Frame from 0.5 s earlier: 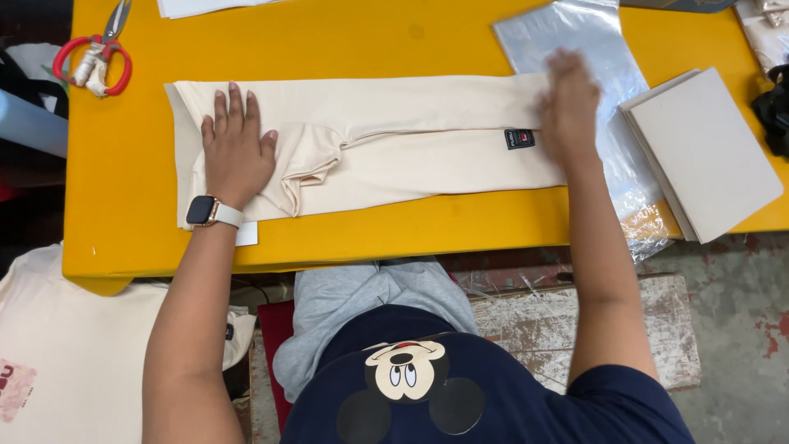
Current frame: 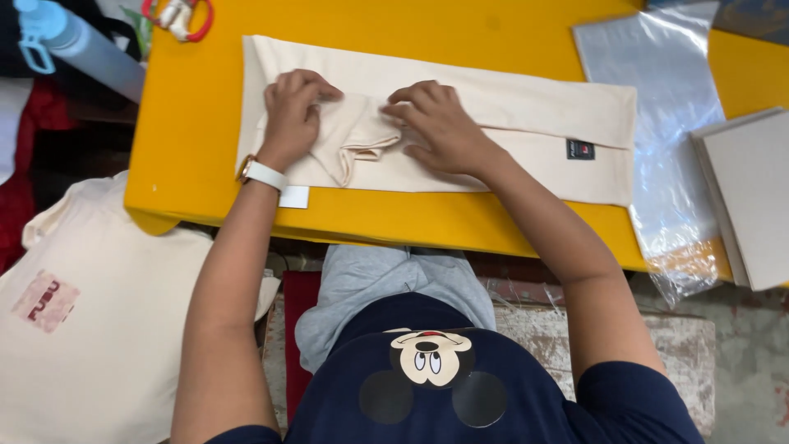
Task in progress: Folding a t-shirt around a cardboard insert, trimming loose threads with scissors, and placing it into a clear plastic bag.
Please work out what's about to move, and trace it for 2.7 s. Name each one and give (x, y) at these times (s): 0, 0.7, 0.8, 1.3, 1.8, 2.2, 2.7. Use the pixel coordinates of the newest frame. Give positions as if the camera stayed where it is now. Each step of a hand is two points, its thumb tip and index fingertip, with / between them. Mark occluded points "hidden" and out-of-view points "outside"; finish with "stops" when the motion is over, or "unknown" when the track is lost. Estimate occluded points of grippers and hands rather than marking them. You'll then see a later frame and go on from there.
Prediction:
red-handled scissors: (180, 12) (180, 12) (180, 12) (180, 12) (180, 12) (180, 12) (203, 14)
left hand: (307, 114)/(337, 96) (316, 108)/(328, 71) (324, 110)/(328, 73) (324, 113)/(328, 78) (258, 37)/(260, 23) (240, 37)/(220, 18) (194, 25)/outside
right hand: (409, 146)/(394, 119) (418, 74)/(414, 49) (414, 89)/(411, 80) (392, 145)/(392, 149) (395, 280)/(406, 269) (430, 78)/(422, 71) (434, 72)/(423, 68)

